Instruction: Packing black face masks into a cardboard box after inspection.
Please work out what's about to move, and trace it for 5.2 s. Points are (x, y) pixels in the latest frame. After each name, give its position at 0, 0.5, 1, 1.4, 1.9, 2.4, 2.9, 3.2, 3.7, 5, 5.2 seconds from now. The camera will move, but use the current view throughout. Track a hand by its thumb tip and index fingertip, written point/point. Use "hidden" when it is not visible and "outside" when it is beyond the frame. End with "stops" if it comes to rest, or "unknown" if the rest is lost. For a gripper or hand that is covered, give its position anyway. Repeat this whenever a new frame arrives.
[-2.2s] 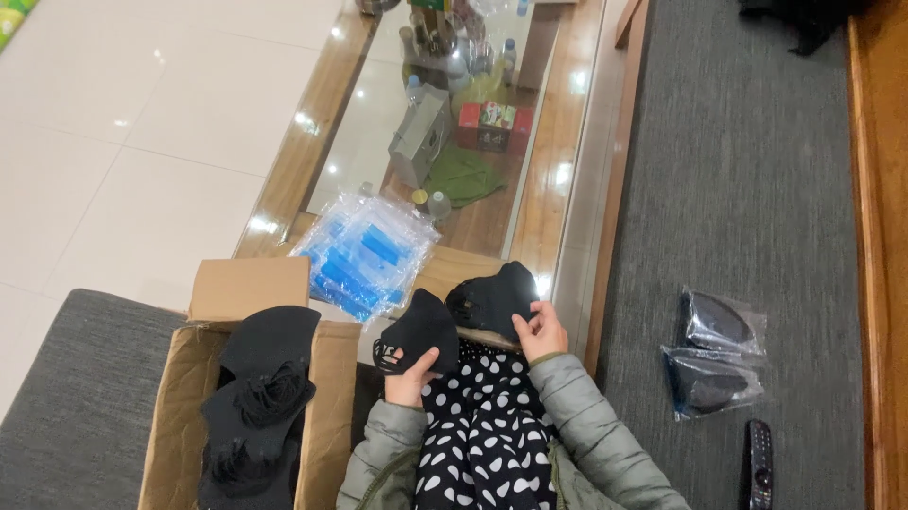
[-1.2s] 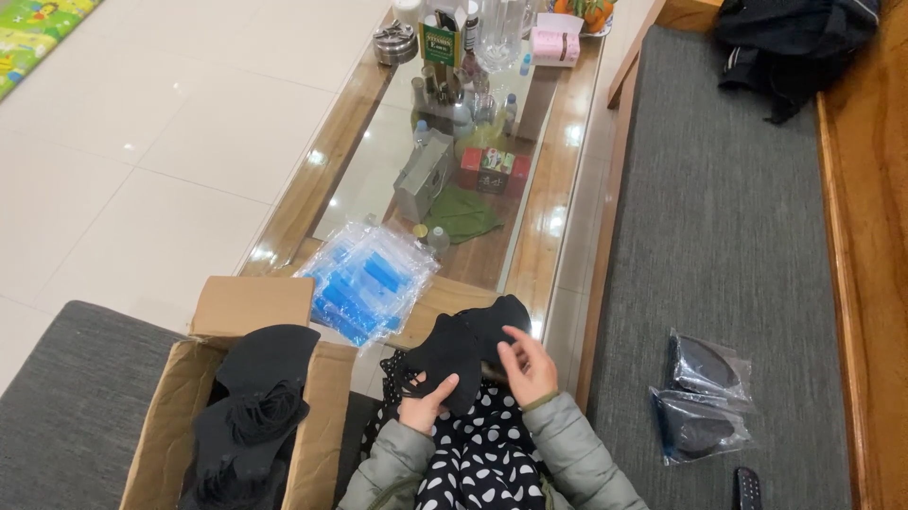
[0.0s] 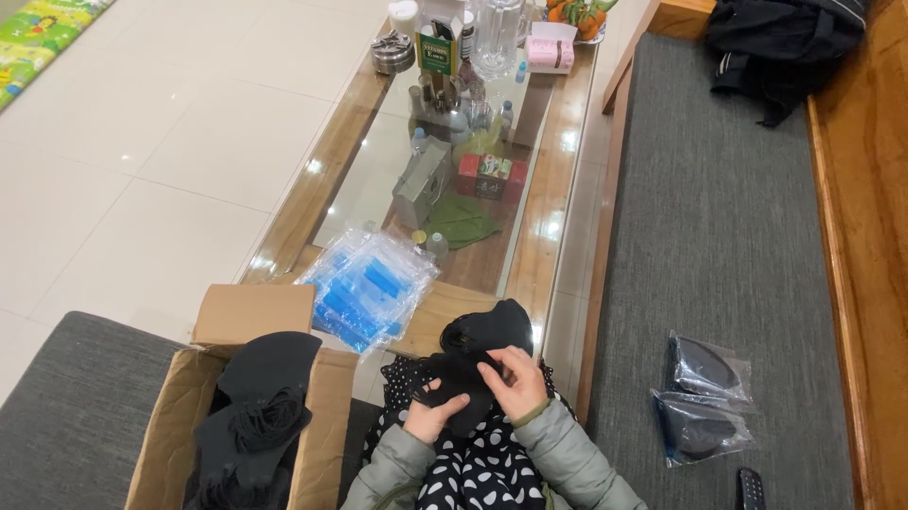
small bunch of black face masks: (457, 388) (435, 374) (400, 362) (409, 361) (422, 364) (442, 364) (456, 380) (464, 388) (455, 390) (413, 364) (418, 366)
black face mask: hidden (446, 367) (497, 326) (495, 329) (498, 325) (498, 325) (498, 325) (498, 325) (498, 325) hidden hidden
black face mask: hidden hidden hidden hidden hidden hidden hidden hidden (464, 381) (497, 330) (498, 330)
left hand: (468, 394)/(469, 374) (460, 387)/(457, 364) (424, 371)/(395, 360) (433, 371)/(406, 358) (437, 380)/(419, 357) (455, 384)/(444, 360) (464, 390)/(462, 367) (473, 398)/(473, 374) (468, 394)/(469, 376) (436, 366)/(409, 356) (447, 364)/(406, 359)
right hand: (482, 365)/(485, 359) (476, 376)/(475, 370) (503, 356)/(510, 353) (516, 353)/(525, 347) (512, 358)/(514, 340) (480, 367)/(483, 346) (483, 364)/(489, 333) (488, 359)/(485, 341) (480, 368)/(483, 358) (518, 359)/(523, 351) (520, 357)/(532, 341)

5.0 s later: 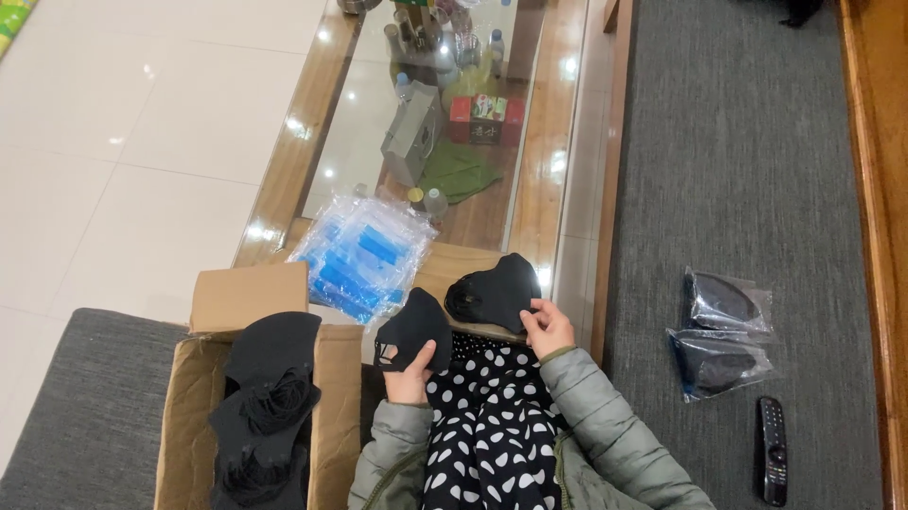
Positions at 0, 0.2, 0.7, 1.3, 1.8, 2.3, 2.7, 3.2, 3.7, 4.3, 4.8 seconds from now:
small bunch of black face masks: (414, 331) (419, 333) (432, 334) (450, 336) (468, 352) (471, 362) (450, 341) (438, 340) (413, 329) (428, 329) (444, 329)
black face mask: hidden hidden hidden hidden hidden hidden hidden (448, 335) (496, 292) stops
left hand: (437, 332)/(410, 323) (448, 329)/(408, 327) (447, 345)/(432, 324) (463, 346)/(459, 321) (478, 361)/(479, 340) (483, 368)/(485, 347) (464, 348)/(465, 333) (461, 350)/(453, 328) (437, 339)/(412, 332) (443, 346)/(426, 323) (459, 348)/(450, 332)
right hand: (523, 314)/(528, 306) (525, 312)/(536, 295) (517, 319)/(518, 293) (480, 341)/(485, 300) (492, 326)/(496, 292) (493, 325)/(491, 322) (479, 344)/(481, 329) (486, 337)/(481, 328) (525, 315)/(529, 310) (518, 319)/(519, 297) (492, 326)/(491, 305)

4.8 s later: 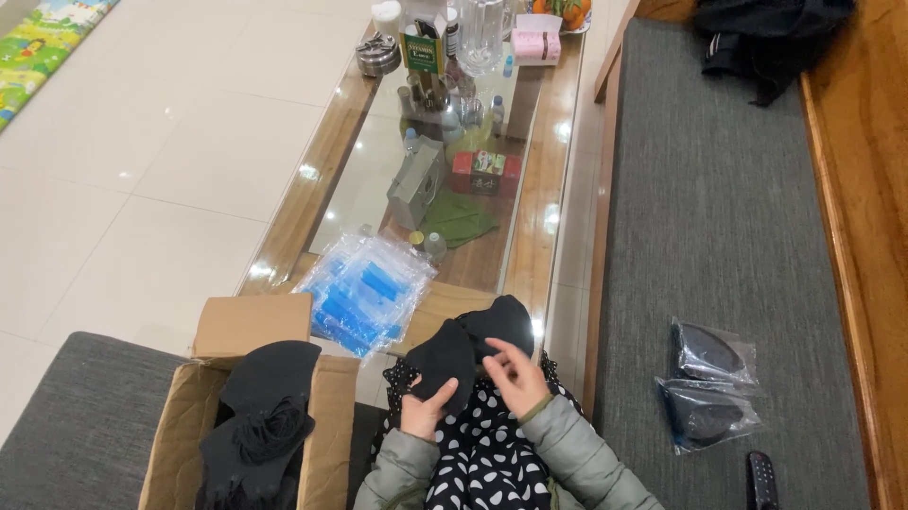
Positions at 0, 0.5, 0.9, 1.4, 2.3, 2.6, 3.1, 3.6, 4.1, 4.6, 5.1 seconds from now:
small bunch of black face masks: (441, 363) (455, 374) (467, 390) (443, 364) (410, 362) (421, 363) (431, 365) (447, 363) (449, 374) hidden hidden
black face mask: hidden hidden hidden (448, 360) (492, 331) (495, 330) (498, 330) (498, 330) (498, 330) hidden hidden
left hand: (455, 382)/(447, 367) (465, 389)/(459, 373) (476, 401)/(479, 388) (456, 380)/(457, 373) (430, 373)/(413, 367) (442, 373)/(423, 365) (444, 381)/(435, 364) (457, 385)/(450, 370) (443, 383)/(426, 361) (433, 380)/(416, 360) (434, 379)/(423, 360)
right hand: (488, 361)/(488, 341) (483, 370)/(485, 339) (491, 359)/(491, 353) (472, 385)/(475, 372) (518, 358)/(524, 349) (519, 357)/(524, 348) (513, 357)/(519, 343) (480, 373)/(473, 380) (474, 379)/(468, 374) (519, 350)/(524, 337) (509, 349)/(536, 317)

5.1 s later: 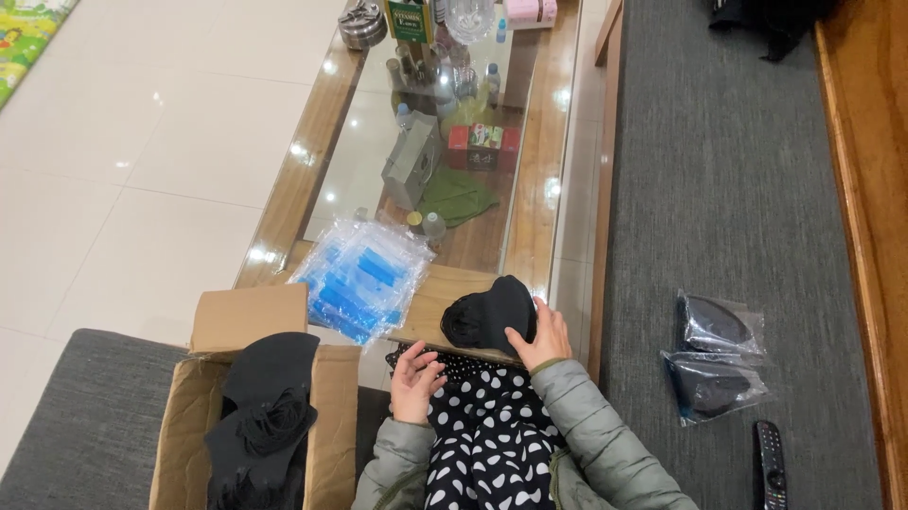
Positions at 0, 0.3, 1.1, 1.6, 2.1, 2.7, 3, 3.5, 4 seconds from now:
left hand: (434, 362)/(422, 342) (441, 361)/(430, 341) (480, 339)/(480, 299) (476, 346)/(494, 314) (475, 347)/(496, 305) (472, 350)/(496, 301) stops
right hand: (508, 329)/(536, 295) (504, 328)/(534, 301) (489, 343)/(492, 319) (499, 342)/(496, 317) (498, 344)/(498, 310) (501, 339)/(498, 312) (506, 343)/(505, 303) stops

